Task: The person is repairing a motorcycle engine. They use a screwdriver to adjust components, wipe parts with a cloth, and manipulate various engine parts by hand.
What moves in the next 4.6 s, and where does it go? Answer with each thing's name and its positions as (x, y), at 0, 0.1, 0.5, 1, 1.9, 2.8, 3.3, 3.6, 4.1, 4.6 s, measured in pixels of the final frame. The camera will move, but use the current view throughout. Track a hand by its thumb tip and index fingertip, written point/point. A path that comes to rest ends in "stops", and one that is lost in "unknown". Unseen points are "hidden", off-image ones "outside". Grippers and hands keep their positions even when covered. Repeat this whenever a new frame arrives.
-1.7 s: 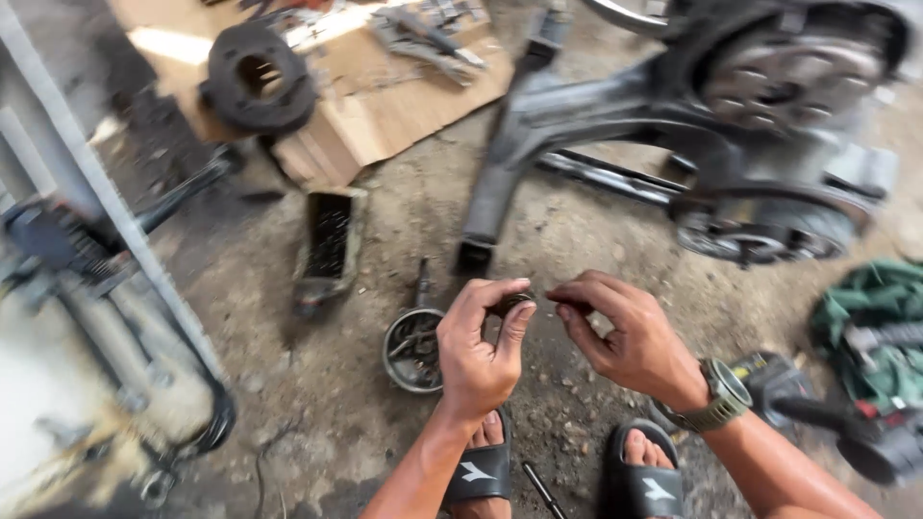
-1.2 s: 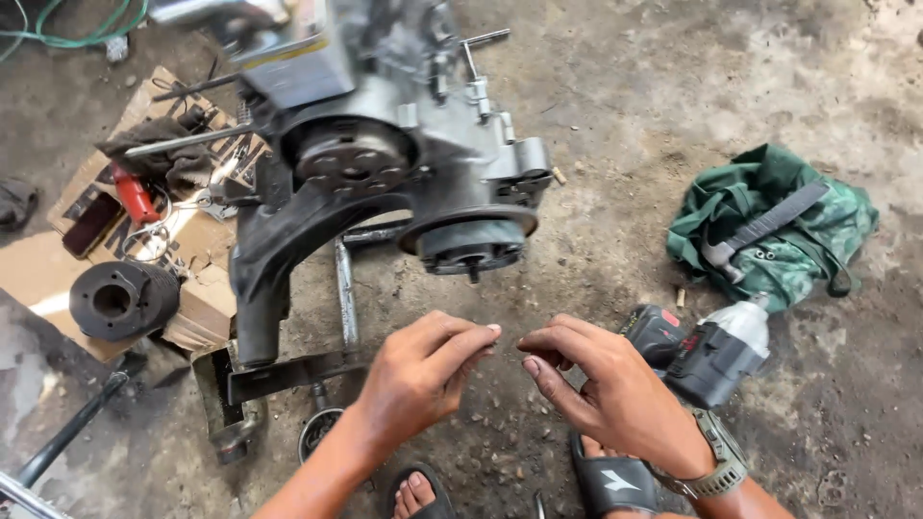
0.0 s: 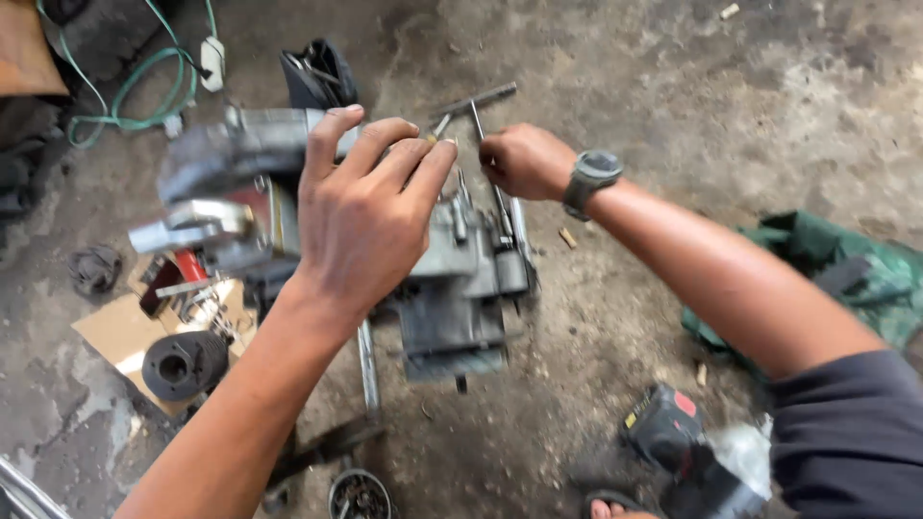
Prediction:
yellow-handled flathead screwdriver: (437, 133) (437, 133) (437, 133) (432, 124) (463, 410) (481, 471) (542, 424) (512, 419) (469, 385) (439, 364)
small round metal clutch plate: hidden hidden hidden hidden (314, 433) (394, 414) (390, 401) (375, 387) (346, 362) (335, 324)
left hand: (416, 147)/(443, 155) (393, 112)/(412, 111) (399, 96)/(402, 70) (386, 79)/(393, 61) (312, 435)/(322, 410) (395, 414)/(402, 400) (399, 404)/(394, 378) (362, 345)/(384, 302) (352, 369)/(341, 355) (346, 332)/(326, 325)
right hand: (490, 166)/(499, 168) (476, 157)/(483, 156) (426, 157)/(401, 142) (438, 138)/(431, 117) (507, 411)/(523, 397) (493, 479)/(488, 464) (560, 438)/(554, 410) (527, 431)/(516, 411) (489, 407)/(480, 377) (460, 382)/(457, 350)

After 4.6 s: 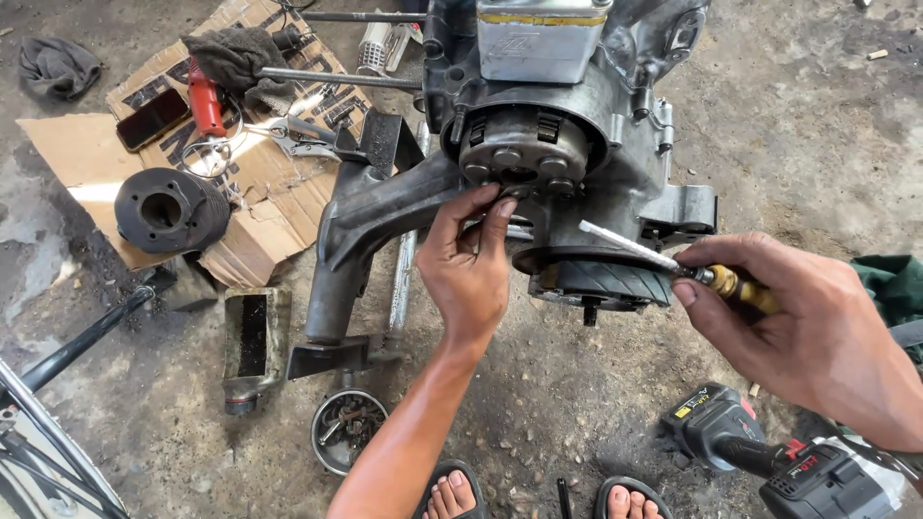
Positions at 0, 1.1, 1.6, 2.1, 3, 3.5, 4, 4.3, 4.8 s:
yellow-handled flathead screwdriver: (684, 270) (675, 249) (716, 222) (876, 195) (617, 76) (643, 50) (485, 139) (321, 232) (241, 151)
small round metal clutch plate: (502, 196) (515, 179) (536, 202) (569, 263) hidden hidden hidden (222, 170) (265, 103)
left hand: (510, 211)/(490, 193) (528, 196)/(503, 178) (548, 202)/(526, 197) (561, 270)/(556, 262) (760, 83)/(762, 90) (771, 87)/(778, 88) (391, 264)/(379, 251) (218, 169)/(215, 163) (263, 111)/(263, 99)
right hand: (681, 303)/(683, 265) (673, 273)/(680, 243) (715, 246)/(741, 219) (867, 216)/(850, 220) (617, 86)/(611, 94) (647, 63)/(640, 59) (637, 243)/(621, 223) (302, 260)/(307, 250) (236, 174)/(235, 143)

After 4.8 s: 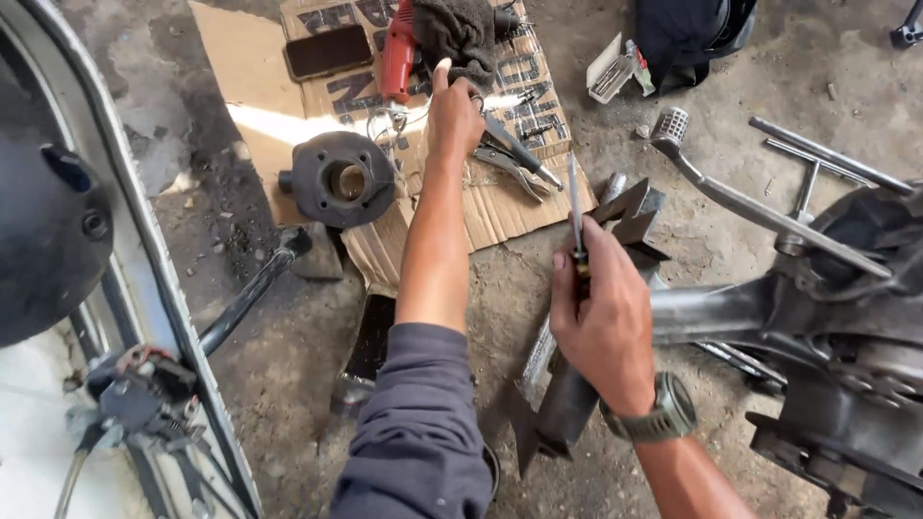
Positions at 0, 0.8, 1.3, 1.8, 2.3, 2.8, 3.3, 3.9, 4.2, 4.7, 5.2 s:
yellow-handled flathead screwdriver: (578, 238) (674, 218) outside outside outside outside outside outside outside outside outside
small round metal clutch plate: (476, 101) (592, 121) outside outside outside outside outside outside outside outside outside
dark grey-brown wiping rag: (456, 35) (569, 219) outside outside outside outside outside outside outside outside outside
left hand: (471, 109)/(474, 95) (577, 135)/(572, 103) outside outside outside/(689, 489) outside/(654, 480) outside/(690, 501) outside outside outside outside
right hand: (560, 260)/(570, 224) (641, 231)/(638, 223) outside outside outside outside outside outside outside outside outside

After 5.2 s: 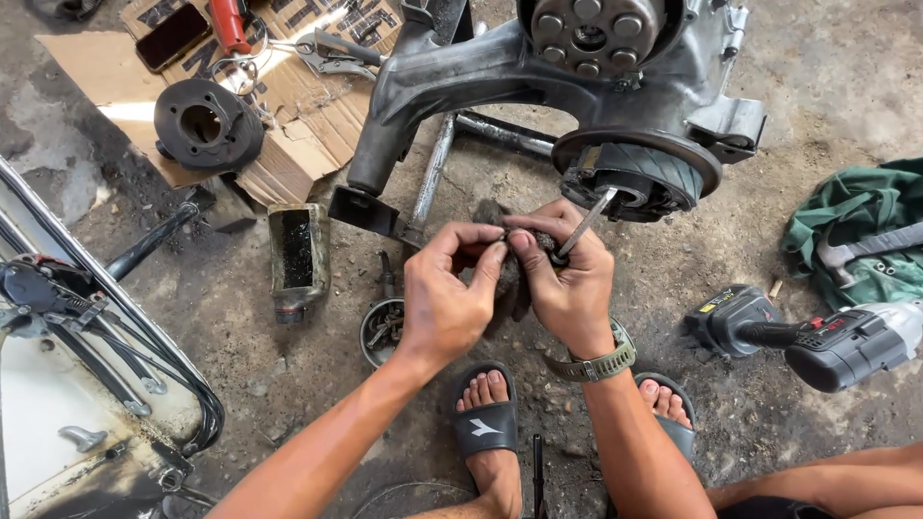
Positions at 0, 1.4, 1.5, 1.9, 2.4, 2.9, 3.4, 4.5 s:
yellow-handled flathead screwdriver: (570, 245) (615, 231) (616, 231) (631, 227) (672, 221) (695, 218) (674, 159) (651, 63)
small round metal clutch plate: (506, 239) (544, 217) (544, 214) (556, 205) (571, 88) (590, 46) stops
dark grey-brown wiping rag: (513, 267) (537, 277) (538, 278) (551, 274) (581, 245) (601, 237) (589, 206) (570, 145)
left hand: (500, 245)/(502, 235) (533, 231)/(530, 205) (535, 224)/(531, 205) (544, 214)/(535, 198) (558, 104)/(553, 79) (581, 62)/(563, 45) (585, 55)/(572, 46) (576, 71)/(566, 47)
right hand: (516, 231)/(507, 216) (564, 215)/(564, 215) (565, 219)/(565, 214) (580, 215)/(581, 208) (615, 207)/(615, 197) (641, 197)/(643, 188) (615, 143)/(628, 112) (605, 48)/(614, 59)

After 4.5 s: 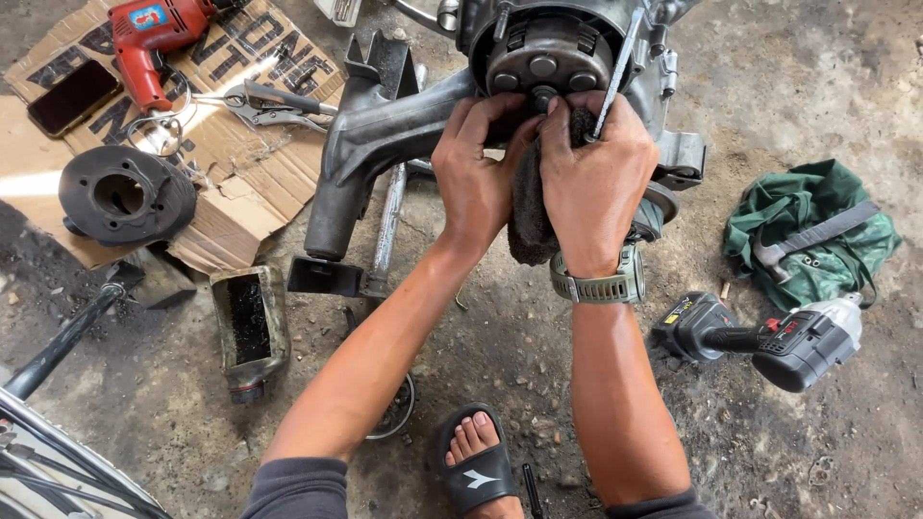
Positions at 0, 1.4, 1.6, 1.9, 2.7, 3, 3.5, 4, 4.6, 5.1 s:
yellow-handled flathead screwdriver: (604, 112) (630, 159) (628, 147) (612, 124) (600, 127) (633, 128) (617, 220) (498, 295) (468, 327) hidden
dark grey-brown wiping rag: (535, 195) (634, 258) (657, 259) (664, 247) (657, 251) (672, 249) (596, 326) (506, 331) (454, 365) (441, 339)
left hand: (531, 120)/(519, 100) (547, 120)/(542, 87) (550, 120)/(542, 88) (550, 119)/(544, 88) (545, 118)/(543, 90) (543, 117)/(537, 88) (566, 274)/(580, 247) (505, 284)/(542, 295) (418, 337)/(410, 328) (391, 321)/(457, 315)
right hand: (559, 101)/(568, 110) (616, 178)/(638, 201) (623, 165)/(632, 188) (622, 134)/(640, 146) (608, 140)/(639, 152) (642, 145)/(668, 170) (603, 241)/(586, 254) (518, 332)/(491, 286) (485, 340)/(471, 316) (444, 337)/(424, 317)

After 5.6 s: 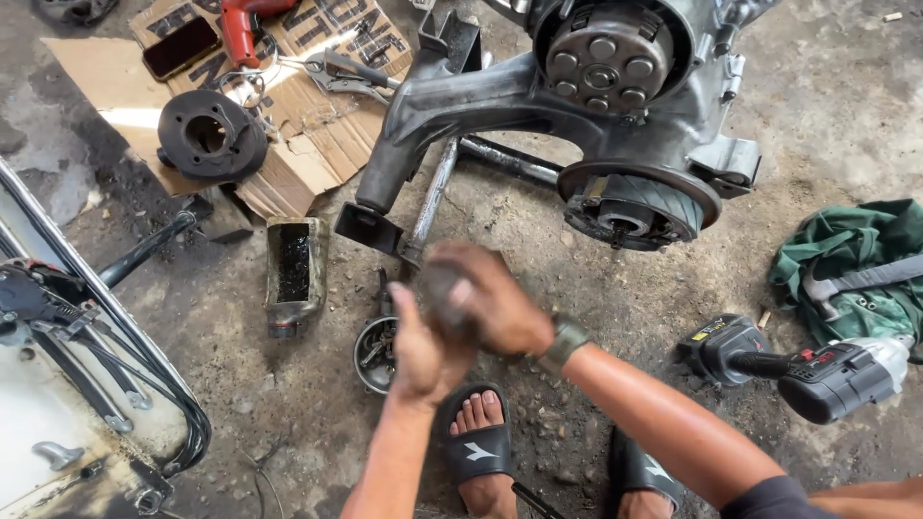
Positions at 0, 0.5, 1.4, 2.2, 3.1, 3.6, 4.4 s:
dark grey-brown wiping rag: (444, 296) (456, 302) (416, 314) (381, 328) (303, 122) stops
left hand: (382, 277)/(481, 246) (410, 305)/(457, 266) (399, 290)/(424, 308) (406, 325)/(369, 303) (265, 61)/(220, 64) (289, 185)/(343, 168) (366, 231)/(345, 195)
right hand: (453, 285)/(430, 257) (463, 266)/(427, 282) (428, 368)/(407, 354) (396, 361)/(364, 309) (425, 302)/(415, 270) (460, 284)/(443, 262) (464, 279)/(439, 267)

